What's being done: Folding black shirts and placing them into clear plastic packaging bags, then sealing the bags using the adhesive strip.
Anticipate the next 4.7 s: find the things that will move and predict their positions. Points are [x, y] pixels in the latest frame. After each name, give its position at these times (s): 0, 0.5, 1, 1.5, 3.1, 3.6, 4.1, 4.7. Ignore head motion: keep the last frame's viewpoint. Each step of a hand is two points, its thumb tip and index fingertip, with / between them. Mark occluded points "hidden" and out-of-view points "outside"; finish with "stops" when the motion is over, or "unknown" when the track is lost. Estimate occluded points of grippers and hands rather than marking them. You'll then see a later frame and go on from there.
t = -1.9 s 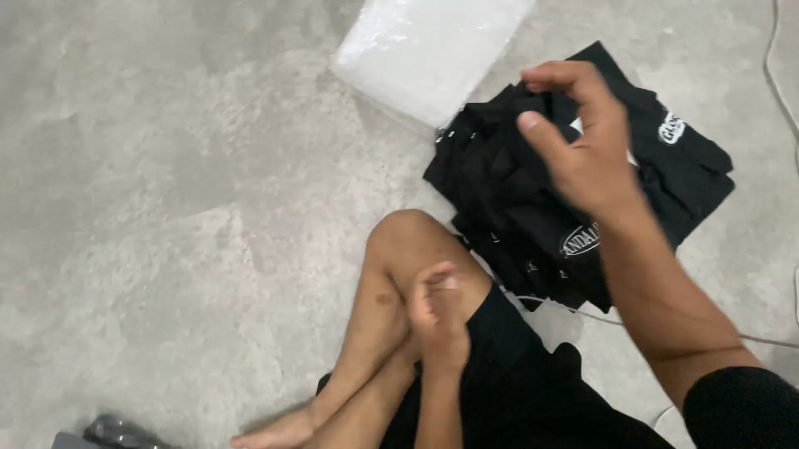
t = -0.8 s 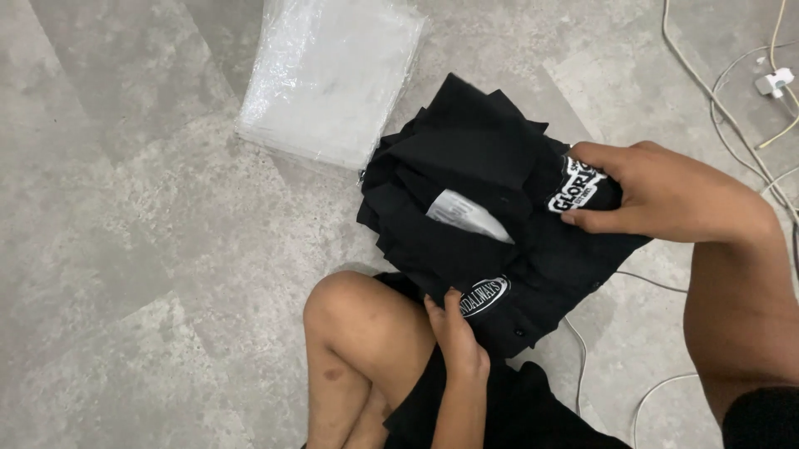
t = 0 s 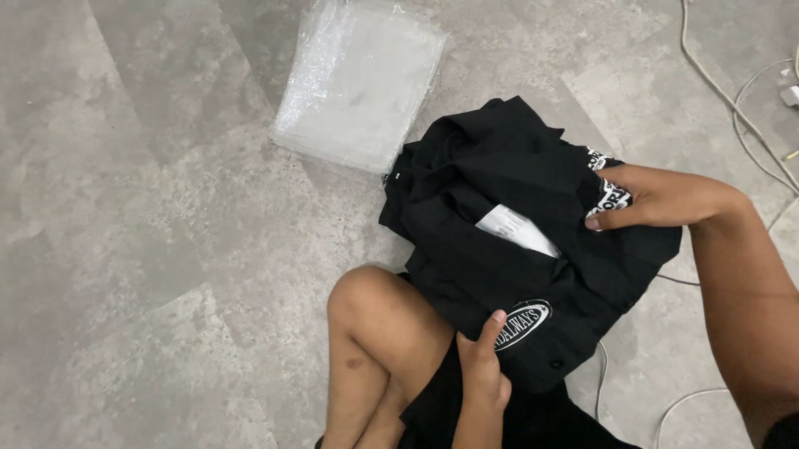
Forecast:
folded black shirt with white logos: [537, 243] [212, 330] [191, 384] [204, 385] hidden hidden [227, 359] [182, 397]
clear plastic bag: hidden hidden hidden hidden [352, 37] [342, 35] [286, 93] outside
left hand: [498, 319]/[487, 300] [218, 396]/[188, 382] [206, 445]/outside [220, 431]/outside unknown
right hand: [601, 226]/[581, 213] [321, 292]/[302, 273] [255, 321]/[244, 296] [255, 337]/[256, 306] [338, 137]/[342, 118] [306, 108]/[308, 106] [224, 173]/[227, 172] outside

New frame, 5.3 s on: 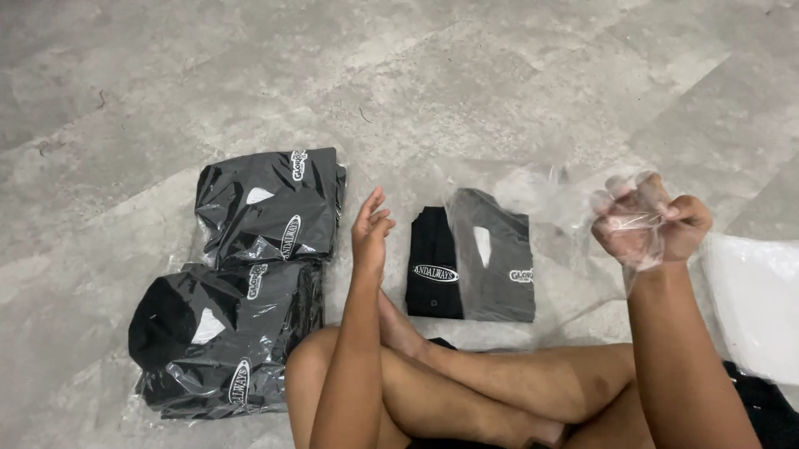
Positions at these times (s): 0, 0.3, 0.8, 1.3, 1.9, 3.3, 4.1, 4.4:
clear plastic bag: [549, 237] [551, 224] [549, 229] [505, 248] [487, 260] [448, 217] [458, 245] [424, 229]
left hand: [389, 225]/[382, 193] [440, 240]/[433, 213] [461, 249]/[467, 250] [420, 225]/[433, 248] [402, 247]/[404, 254] [401, 221]/[370, 193] [402, 248]/[400, 254] [373, 248]/[375, 250]
right hand: [670, 215]/[661, 204] [661, 204]/[640, 176] [661, 215]/[652, 216] [594, 264]/[581, 262] [580, 273]/[581, 268] [514, 239]/[509, 254] [513, 320]/[500, 287] [521, 287]/[535, 240]

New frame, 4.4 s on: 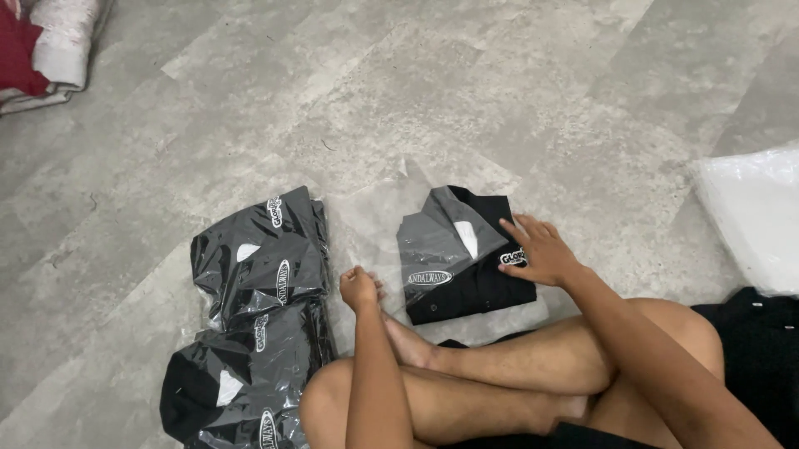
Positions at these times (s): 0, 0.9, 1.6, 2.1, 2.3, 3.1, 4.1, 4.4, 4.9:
folded black shirt with white logos: [466, 257] [540, 260] [540, 264] [547, 259] [541, 262] [537, 273] [516, 272] [537, 256] [553, 255]
clear plastic bag: [402, 237] [410, 220] [414, 214] [414, 214] [414, 214] [414, 214] [414, 214] [414, 217] [407, 215]
left hand: [356, 269]/[359, 270] [399, 268]/[389, 281] [498, 307]/[485, 308] [503, 286]/[498, 265] [498, 287]/[489, 264] [495, 270]/[484, 272] [453, 262]/[453, 264] [469, 274]/[465, 265] [438, 270]/[434, 269]
right hand: [499, 271]/[502, 221] [548, 248]/[553, 235] [537, 228]/[539, 219] [567, 237]/[553, 200] [555, 250]/[542, 220] [527, 241]/[520, 222] [486, 308]/[475, 250] [523, 257]/[523, 214] [546, 252]/[548, 209]

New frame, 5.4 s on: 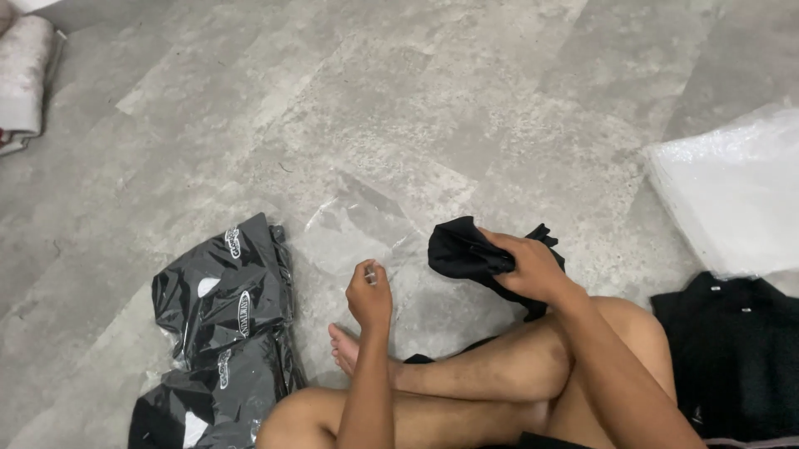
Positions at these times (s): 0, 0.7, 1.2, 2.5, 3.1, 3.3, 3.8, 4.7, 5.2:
folded black shirt with white logos: [492, 259] [465, 263] [462, 256] [437, 264] [437, 268] [426, 256] [397, 258] [404, 253] [400, 247]
clear plastic bag: [362, 227] [386, 229] [427, 225] [414, 231] [414, 232] [405, 229] [380, 226] stops
left hand: [377, 268]/[375, 265] [427, 274]/[425, 260] [461, 297]/[446, 280] [396, 276]/[380, 283] [401, 278]/[375, 272] [474, 301]/[438, 254] [454, 297]/[434, 260] [360, 280]/[346, 287] [362, 273]/[364, 280]
right hand: [498, 272]/[477, 232] [455, 276]/[449, 243] [448, 275]/[464, 225] [494, 237]/[505, 230] [478, 255]/[497, 248] [479, 237]/[490, 237] [457, 248]/[446, 254] [440, 265]/[434, 269] [428, 269]/[431, 260]

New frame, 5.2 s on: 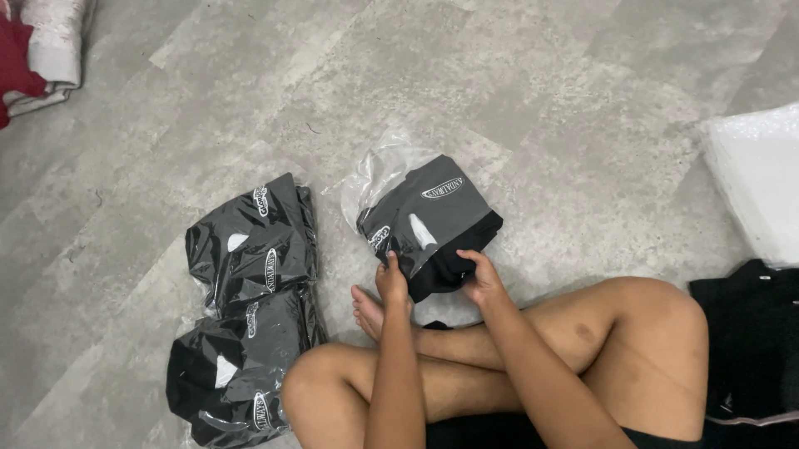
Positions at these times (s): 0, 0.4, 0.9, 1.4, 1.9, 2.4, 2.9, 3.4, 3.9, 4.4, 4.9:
folded black shirt with white logos: [429, 227] [434, 223] [421, 239] [436, 219] [455, 217] [433, 218] [439, 216] [436, 219] [431, 214] [433, 225] [436, 221]
clear plastic bag: [413, 205] [420, 201] [416, 226] [430, 205] [447, 208] [429, 213] [439, 221] [439, 227] [438, 221] [436, 236] [439, 231]
left hand: [390, 251]/[391, 258] [452, 251]/[423, 221] [485, 245]/[484, 237] [403, 251]/[383, 260] [426, 258]/[432, 263] [495, 259]/[494, 231] [501, 255]/[502, 256] [410, 273]/[414, 279] [470, 272]/[443, 246] [501, 279]/[497, 281] [400, 274]/[386, 281]
right hand: [458, 251]/[461, 241] [457, 256]/[466, 240] [471, 244]/[477, 238] [457, 246]/[457, 249] [473, 236]/[466, 238] [454, 244]/[455, 239] [451, 252]/[449, 239] [450, 221]/[469, 238] [452, 237]/[475, 249] [477, 232]/[463, 251] [476, 231]/[466, 236]

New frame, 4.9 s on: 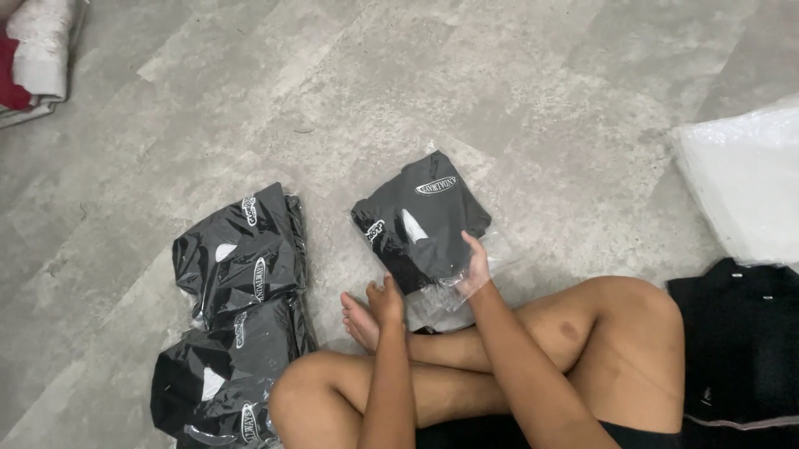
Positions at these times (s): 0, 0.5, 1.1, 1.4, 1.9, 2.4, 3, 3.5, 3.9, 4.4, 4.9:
folded black shirt with white logos: [421, 221] [417, 217] [425, 214] [429, 223] [427, 206] stops
clear plastic bag: [424, 231] [423, 233] [432, 226] [434, 236] [430, 222] [431, 220] [431, 221] [435, 215] [434, 214] [431, 211] [432, 218]
left hand: [387, 274]/[374, 282] [382, 269]/[378, 271] [408, 258]/[389, 262] [394, 261]/[378, 271] [393, 258]/[378, 263] [393, 260]/[380, 264] [394, 260]/[382, 267] [396, 263]/[375, 255] [415, 264]/[413, 252] [391, 256]/[378, 249] [386, 258]/[383, 257]
right hand: [460, 230]/[450, 236] [529, 245]/[503, 242] [492, 226]/[498, 219] [495, 260]/[496, 260] [487, 227]/[486, 236] [483, 236]/[486, 246] [489, 238]/[490, 246] [492, 228]/[510, 213] [481, 237]/[485, 220] [484, 223]/[500, 213] [488, 223]/[493, 218]

